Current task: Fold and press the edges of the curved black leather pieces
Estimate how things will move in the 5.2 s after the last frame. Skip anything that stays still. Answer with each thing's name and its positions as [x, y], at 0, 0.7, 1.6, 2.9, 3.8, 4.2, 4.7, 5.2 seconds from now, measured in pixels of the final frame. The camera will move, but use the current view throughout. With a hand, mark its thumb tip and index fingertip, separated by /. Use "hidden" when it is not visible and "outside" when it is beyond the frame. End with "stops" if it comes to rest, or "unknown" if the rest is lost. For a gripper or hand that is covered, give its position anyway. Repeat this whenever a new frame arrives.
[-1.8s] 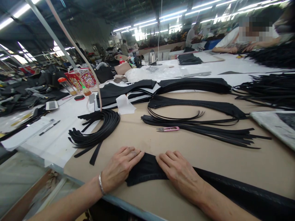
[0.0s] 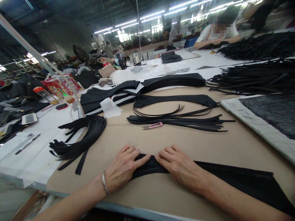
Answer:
curved black leather piece: [191, 169] [186, 169] [190, 170] [199, 174] [197, 172] stops
left hand: [137, 161]/[152, 155] [146, 169]/[157, 157] [155, 165]/[169, 157] [186, 174]/[203, 162] [206, 177]/[225, 167] [208, 178]/[229, 170] [216, 177]/[236, 173] [232, 185]/[251, 176]
right hand: [163, 163]/[157, 161] [165, 162]/[160, 160] [181, 167]/[176, 165] [209, 172]/[207, 172] [238, 180]/[231, 178] [261, 181]/[250, 179] [273, 190]/[252, 179] [287, 191]/[263, 179]

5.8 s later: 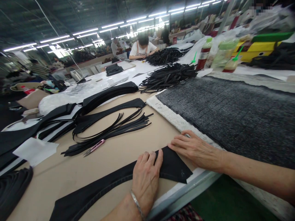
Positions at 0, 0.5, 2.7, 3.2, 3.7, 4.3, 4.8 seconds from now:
curved black leather piece: [121, 175] [123, 174] [115, 178] [120, 176] [105, 163] [110, 110] [108, 110]
left hand: [153, 164]/[161, 150] [143, 175]/[149, 157] [82, 203]/[89, 185] [62, 215]/[65, 196] [45, 185]/[49, 180] [77, 116]/[78, 113] [83, 118]/[86, 113]
right hand: [178, 150]/[170, 148] [172, 155]/[157, 155] unknown

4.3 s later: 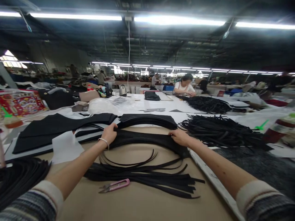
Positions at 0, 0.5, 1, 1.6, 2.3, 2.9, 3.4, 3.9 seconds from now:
curved black leather piece: [144, 138] [145, 140] [168, 147] stops
left hand: [115, 131]/[117, 128] [120, 138]/[124, 132] unknown
right hand: [171, 136]/[169, 136] [194, 154]/[186, 150] unknown

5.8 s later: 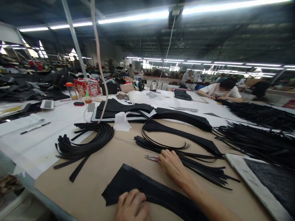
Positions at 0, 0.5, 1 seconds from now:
pink thread snips: [154, 158] [123, 141] [123, 141]
thin black strip: [159, 145] [159, 144] [150, 138]
right hand: [160, 159]/[160, 162] [149, 142]/[148, 140] [167, 128]/[165, 128]

